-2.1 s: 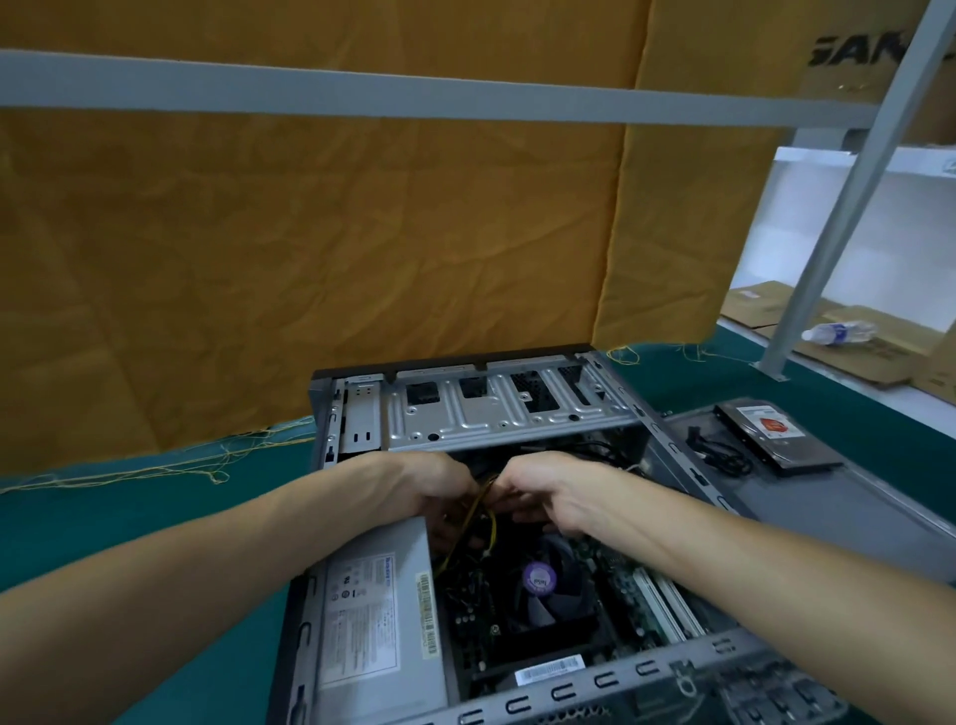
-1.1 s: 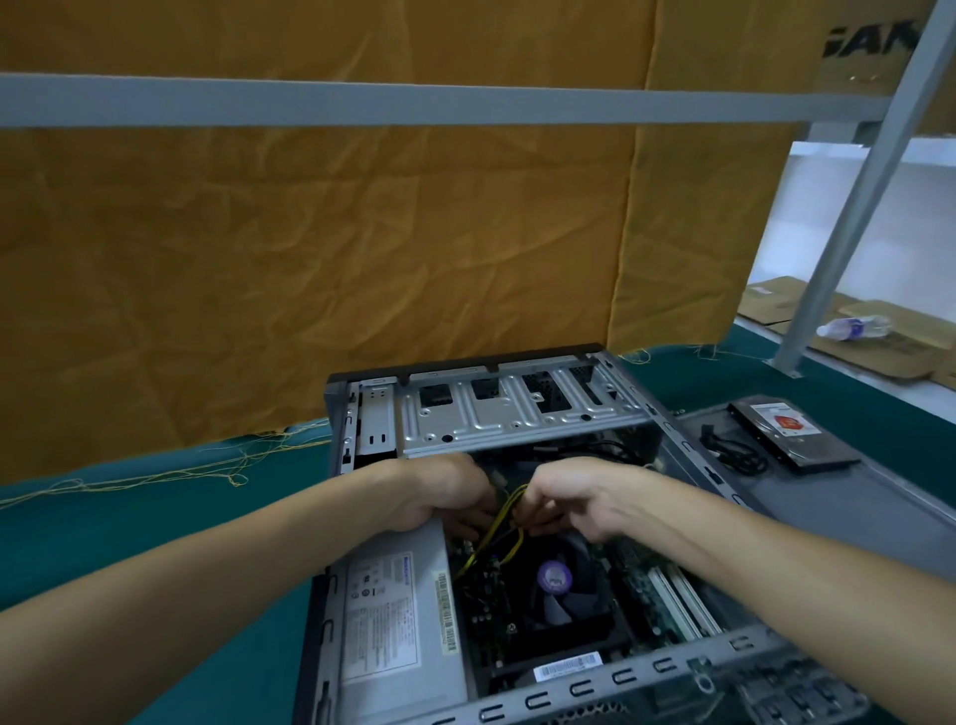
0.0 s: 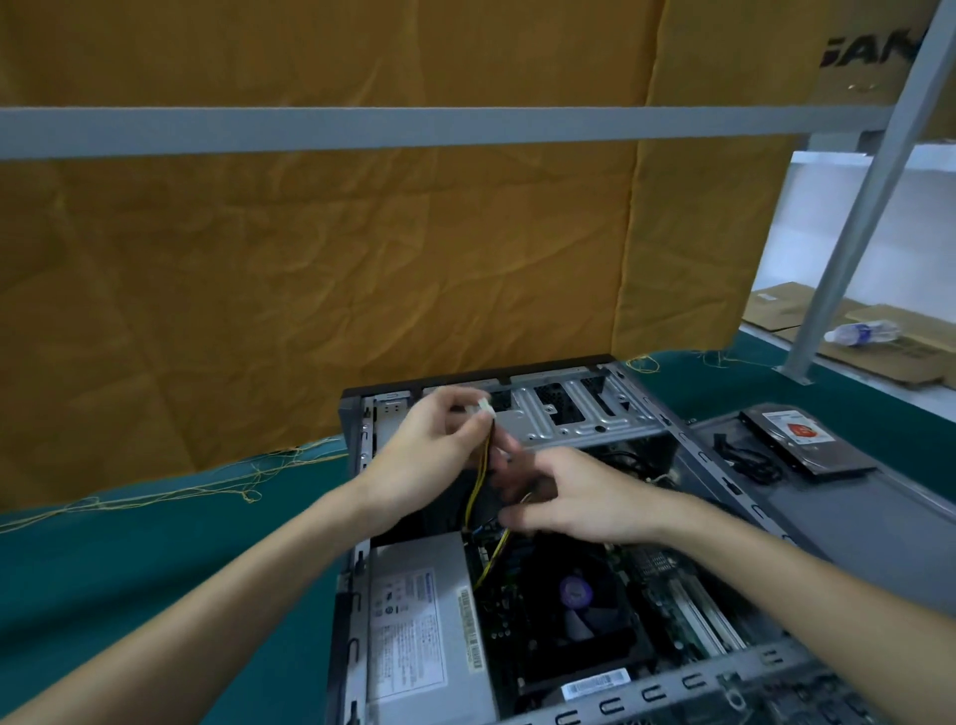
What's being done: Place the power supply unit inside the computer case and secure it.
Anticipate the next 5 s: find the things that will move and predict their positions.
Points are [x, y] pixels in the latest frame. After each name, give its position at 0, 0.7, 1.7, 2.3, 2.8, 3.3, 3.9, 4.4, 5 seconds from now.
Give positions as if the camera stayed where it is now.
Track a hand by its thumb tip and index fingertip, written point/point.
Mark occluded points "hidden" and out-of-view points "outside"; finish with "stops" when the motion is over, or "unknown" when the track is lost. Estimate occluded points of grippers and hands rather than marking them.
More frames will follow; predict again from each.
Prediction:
yellow and black power cable with white connector: [478, 490] [518, 510] [517, 512] [521, 516] [537, 550] stops
left hand: [487, 406]/[493, 410] [520, 439]/[536, 464] [526, 441]/[548, 473] [535, 475]/[540, 492] [521, 496]/[514, 517] [529, 504]/[522, 506] [527, 502]/[522, 505] [530, 501]/[533, 498] [527, 497]/[529, 491]
right hand: [501, 516]/[504, 510] [544, 455]/[540, 443] [538, 439]/[520, 445] [553, 461]/[551, 487] [576, 525]/[568, 535] [594, 531]/[559, 531] [595, 532]/[558, 523] [595, 530]/[555, 516] [598, 535]/[559, 523]

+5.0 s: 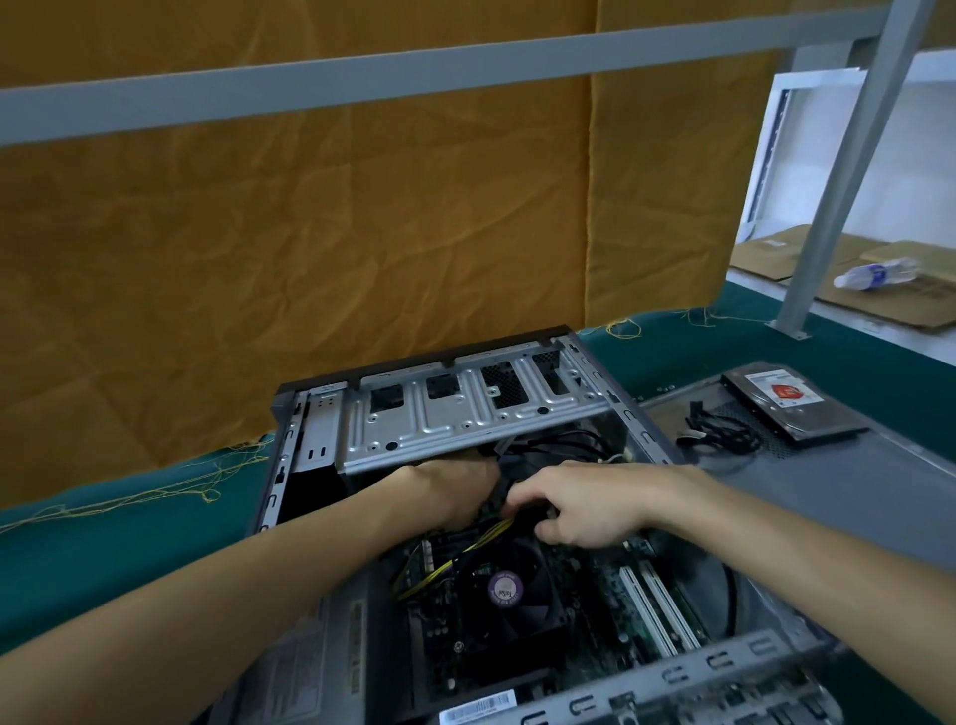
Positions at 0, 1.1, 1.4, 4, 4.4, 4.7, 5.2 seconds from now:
yellow and black power cable with white connector: [481, 541] [482, 541] [481, 541] [462, 517] [463, 512] [464, 509] [456, 511]
left hand: [473, 485]/[479, 478] [481, 491]/[476, 487] [480, 487]/[480, 471] [436, 486]/[465, 501] [408, 426]/[428, 423] [412, 428]/[427, 417] [417, 428]/[431, 418]
right hand: [537, 526]/[500, 514] [537, 528]/[495, 505] [537, 533]/[496, 512] [511, 491]/[512, 486] unknown

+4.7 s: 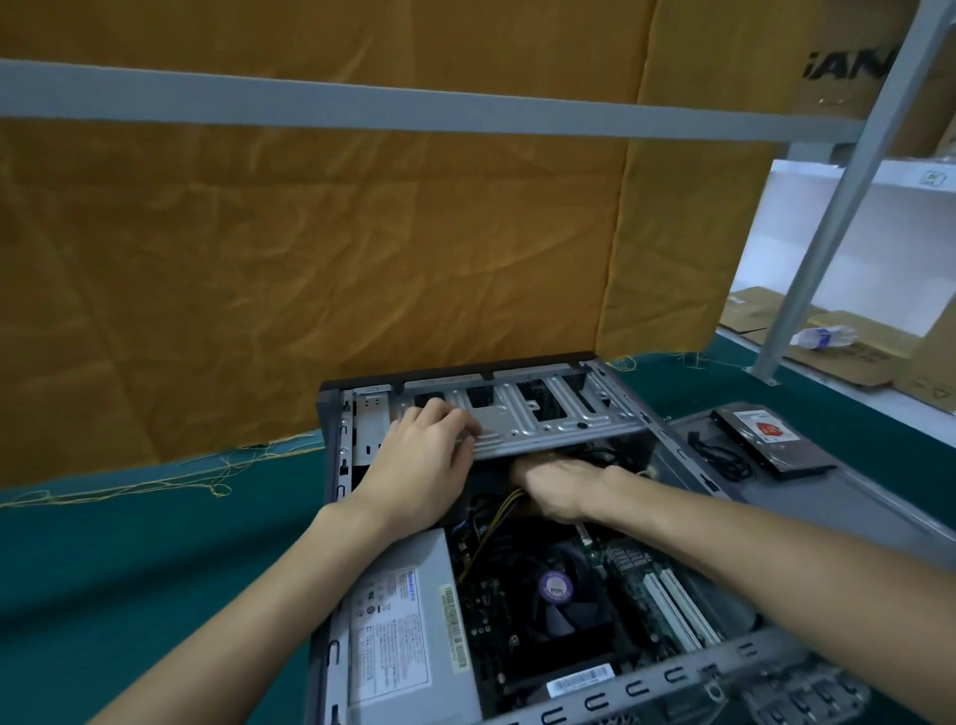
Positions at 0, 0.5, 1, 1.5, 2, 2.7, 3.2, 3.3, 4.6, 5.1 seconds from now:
grey and white screwdriver: hidden hidden hidden [717, 553] [695, 397] [667, 399] [668, 400] [671, 394] [600, 399] [609, 403]
left hand: [470, 431]/[479, 423] [475, 431]/[483, 425] [618, 404]/[595, 410] [613, 406]/[593, 412] [613, 402]/[599, 399] [596, 399]/[586, 388] [599, 399]/[587, 394] stops
right hand: [522, 498]/[518, 494] [564, 474]/[543, 477] [704, 474]/[685, 452] [680, 503]/[693, 511] [693, 414]/[693, 414] [675, 408]/[674, 403] [681, 404]/[681, 408] [673, 402]/[678, 406] [598, 418]/[597, 413] [606, 417]/[616, 420]

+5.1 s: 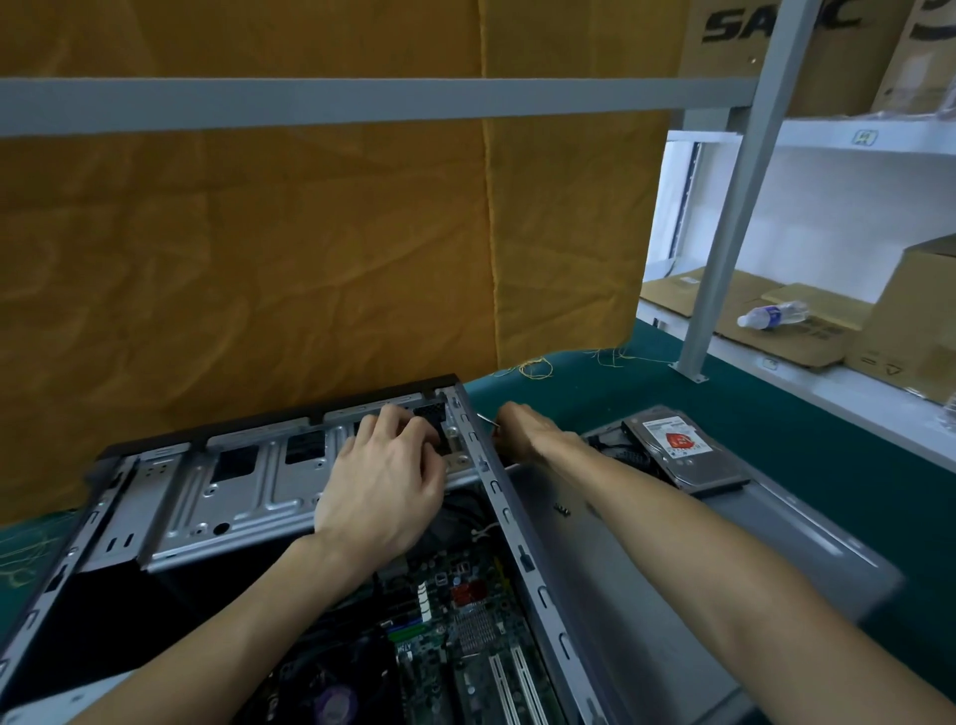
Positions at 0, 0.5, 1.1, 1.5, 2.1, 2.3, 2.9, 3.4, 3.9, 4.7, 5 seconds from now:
grey and white screwdriver: [496, 426] [564, 463] [533, 427] [530, 427] [547, 431] [563, 464] [587, 496] [610, 503] outside hidden hidden
small metal screw: hidden hidden hidden hidden hidden hidden hidden [550, 450] [426, 630] hidden outside
left hand: [432, 441]/[430, 438] [432, 444]/[428, 443] [433, 441]/[429, 443] [431, 441]/[427, 443] [430, 441]/[429, 442] [431, 443]/[430, 443] [432, 444]/[430, 444] [483, 437]/[501, 429] [396, 637]/[421, 598] unknown
right hand: [496, 442]/[503, 446] [573, 476]/[575, 489] [549, 433]/[539, 445] [540, 434]/[537, 440] [544, 443]/[548, 450] [563, 474]/[568, 491] [585, 513]/[590, 525] [552, 454]/[533, 464] [425, 640]/[383, 659] unknown

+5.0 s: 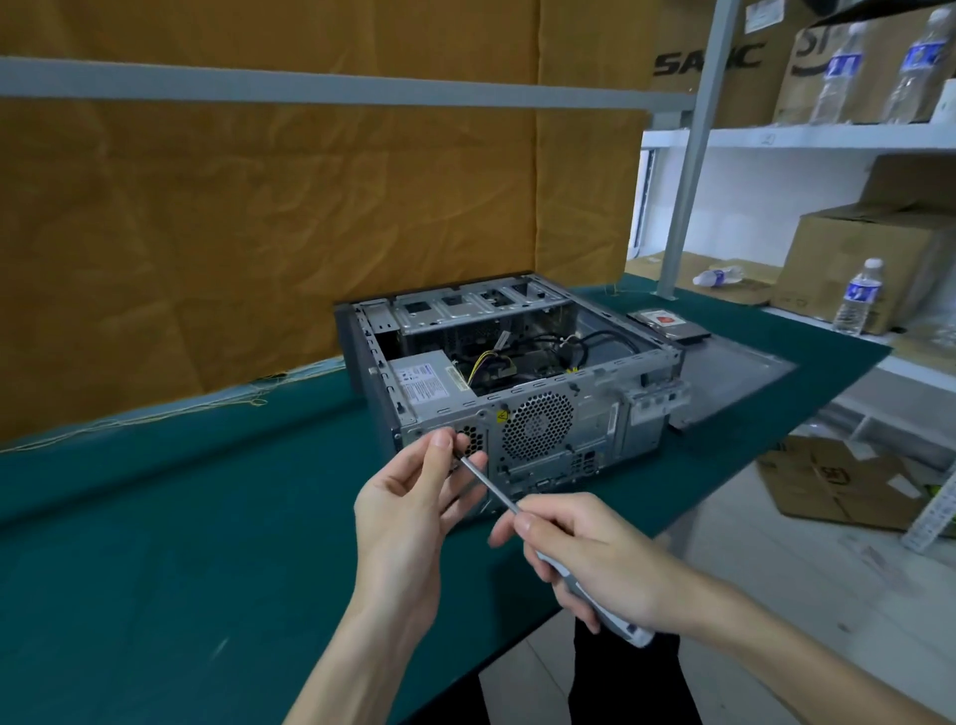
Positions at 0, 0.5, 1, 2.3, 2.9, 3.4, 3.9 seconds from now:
grey and white screwdriver: [550, 556] [545, 604] [487, 634] [489, 650] [493, 647] [522, 656] [511, 651]
small metal screw: [459, 454] [454, 497] [429, 512] [422, 520] [424, 535] [431, 541] [434, 540]
left hand: [443, 433]/[464, 435] [450, 484]/[466, 484] [431, 515]/[447, 512] [432, 526]/[441, 528] [428, 516]/[435, 528] [429, 541]/[431, 531] [435, 538]/[442, 541]
right hand: [514, 514]/[493, 548] [494, 559]/[473, 588] [445, 593]/[429, 608] [448, 606]/[433, 627] [447, 616]/[435, 637] [472, 607]/[463, 638] [464, 602]/[451, 627]

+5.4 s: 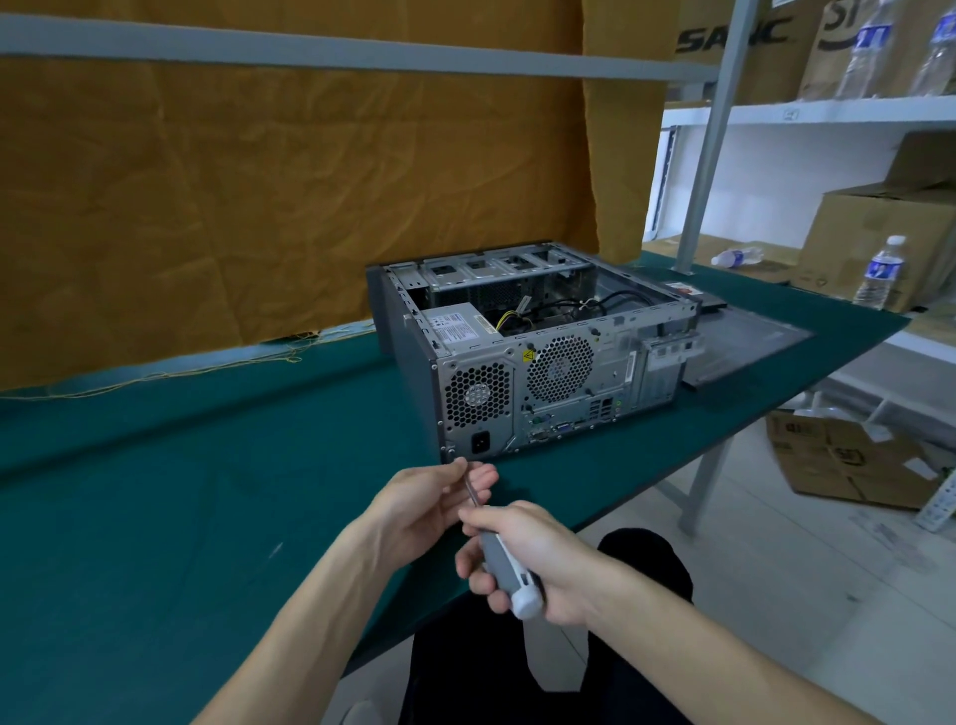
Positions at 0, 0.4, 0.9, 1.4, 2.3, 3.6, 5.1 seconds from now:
right hand: [453, 519]/[467, 533] [461, 520]/[470, 530] [456, 526]/[470, 535] [466, 512]/[471, 541] [484, 504]/[476, 540] [481, 504]/[479, 527] [480, 503]/[486, 537]

